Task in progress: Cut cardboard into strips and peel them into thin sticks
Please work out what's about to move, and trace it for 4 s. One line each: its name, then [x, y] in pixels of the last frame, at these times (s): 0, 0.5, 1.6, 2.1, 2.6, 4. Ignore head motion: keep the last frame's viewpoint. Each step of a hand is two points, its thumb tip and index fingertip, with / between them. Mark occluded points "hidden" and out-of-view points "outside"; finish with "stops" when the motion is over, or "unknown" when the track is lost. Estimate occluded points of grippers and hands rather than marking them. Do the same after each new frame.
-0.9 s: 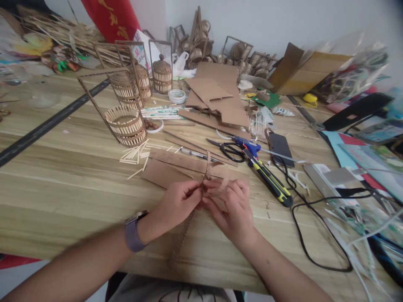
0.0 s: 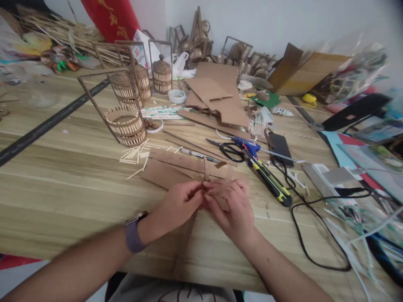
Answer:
corrugated cardboard strip: [199, 202] [201, 203] [198, 210] [190, 213] [187, 213] [186, 216]
curled brown paper liner: [229, 174] [234, 177] [232, 175] [221, 181] [226, 173] [221, 175]
left hand: [206, 192]/[208, 200] [200, 195]/[203, 206] [205, 192]/[203, 203] [201, 190]/[200, 203] [202, 184]/[201, 198] [205, 190]/[210, 194]

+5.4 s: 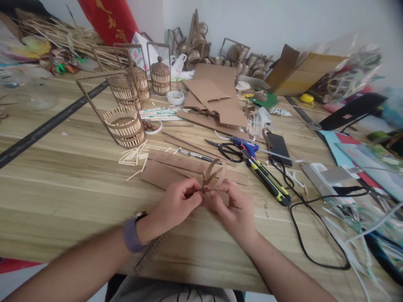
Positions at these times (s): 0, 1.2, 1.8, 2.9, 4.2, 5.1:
corrugated cardboard strip: [176, 218] [113, 163] [124, 166] [138, 152] stops
curled brown paper liner: [221, 170] [226, 161] hidden hidden hidden hidden
long straight cardboard strip: hidden [198, 175] [198, 175] [198, 175] [188, 144] [219, 153]
rectangular cardboard sheet: [179, 178] [179, 178] [200, 190] [197, 201] stops
left hand: [200, 195]/[199, 199] [144, 155]/[148, 153] [178, 199]/[188, 182] [163, 157]/[158, 155] [192, 143]/[191, 148] [217, 193]/[212, 190]
right hand: [211, 191]/[209, 195] [226, 181]/[224, 183] [223, 173]/[221, 160] [215, 174]/[210, 169] [206, 179]/[200, 174] [213, 180]/[208, 184]

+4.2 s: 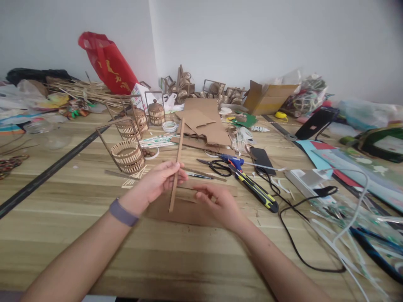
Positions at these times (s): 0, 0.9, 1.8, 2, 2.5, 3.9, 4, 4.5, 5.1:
long straight cardboard strip: [178, 164] [204, 169] [180, 160] [180, 160] [181, 165] [200, 169] [214, 166] [209, 174] [205, 176]
left hand: [182, 164]/[182, 167] [205, 202]/[203, 202] [198, 192]/[194, 190] [199, 192]/[194, 191] [199, 192]/[194, 191] [200, 204]/[198, 210] [198, 205]/[198, 212] [196, 203]/[198, 209] [195, 199]/[195, 207]
right hand: [196, 193]/[192, 189] [201, 192]/[200, 197] [203, 202]/[198, 203] [202, 201]/[197, 203] [202, 202]/[197, 202] [205, 200]/[204, 206] [203, 202]/[203, 207] [206, 204]/[206, 208] [202, 200]/[203, 200]

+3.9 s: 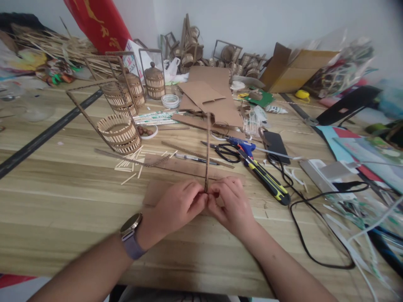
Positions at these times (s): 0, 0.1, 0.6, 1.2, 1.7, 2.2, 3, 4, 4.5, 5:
long straight cardboard strip: [208, 154] [225, 152] [218, 162] [213, 165] [212, 162] [218, 158] [217, 156] [209, 157] [207, 168] [207, 167]
left hand: [204, 195]/[202, 202] [202, 195]/[201, 203] [199, 193]/[202, 200] [200, 190]/[199, 199] [205, 189]/[202, 201] [204, 190]/[203, 203] [210, 190]/[214, 193] [211, 188]/[213, 197] [209, 192]/[214, 199] [211, 192]/[209, 200]
right hand: [211, 192]/[209, 198] [209, 193]/[208, 199] [212, 195]/[212, 200] [208, 192]/[209, 192] [210, 189]/[206, 192] [212, 187]/[210, 191] [208, 192]/[201, 194] [208, 191]/[202, 191] [214, 186]/[210, 188] [207, 193]/[202, 193]

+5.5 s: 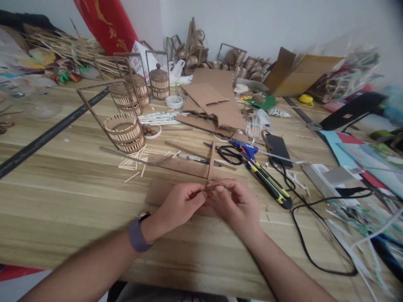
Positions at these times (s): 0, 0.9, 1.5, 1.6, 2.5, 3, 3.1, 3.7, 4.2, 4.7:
long straight cardboard strip: [210, 170] [216, 165] [210, 162] [210, 162] [208, 165] [212, 167] [213, 167] [210, 170] [211, 172] [209, 174]
left hand: [208, 194]/[211, 204] [211, 192]/[216, 203] [214, 190]/[217, 195] [213, 190]/[215, 197] [212, 189]/[217, 191] [208, 192]/[215, 198] [208, 192]/[215, 200] [211, 189]/[218, 192] stops
right hand: [217, 187]/[212, 189] [214, 189]/[212, 190] [208, 192]/[206, 192] [209, 191]/[205, 193] [211, 192]/[208, 193] [214, 190]/[210, 190] [217, 188]/[212, 189] [211, 191]/[207, 193] [217, 190]/[211, 190] [211, 191]/[206, 193]

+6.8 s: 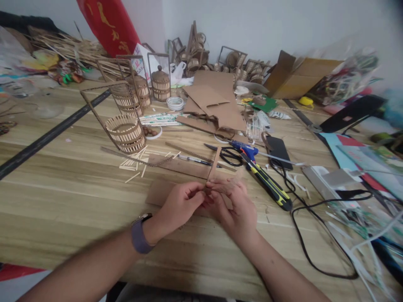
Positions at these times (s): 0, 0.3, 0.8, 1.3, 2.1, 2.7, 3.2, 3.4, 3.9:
long straight cardboard strip: [210, 180] [210, 185] [207, 184] [210, 186] [206, 186] [209, 189] [207, 190] [207, 190] [210, 194]
left hand: [207, 193]/[212, 200] [206, 196]/[211, 205] [210, 191]/[214, 198] [207, 195]/[211, 206] [207, 192]/[210, 202] [207, 198]/[203, 211] [212, 193]/[214, 202] [211, 193]/[210, 206] [211, 199]/[212, 211]

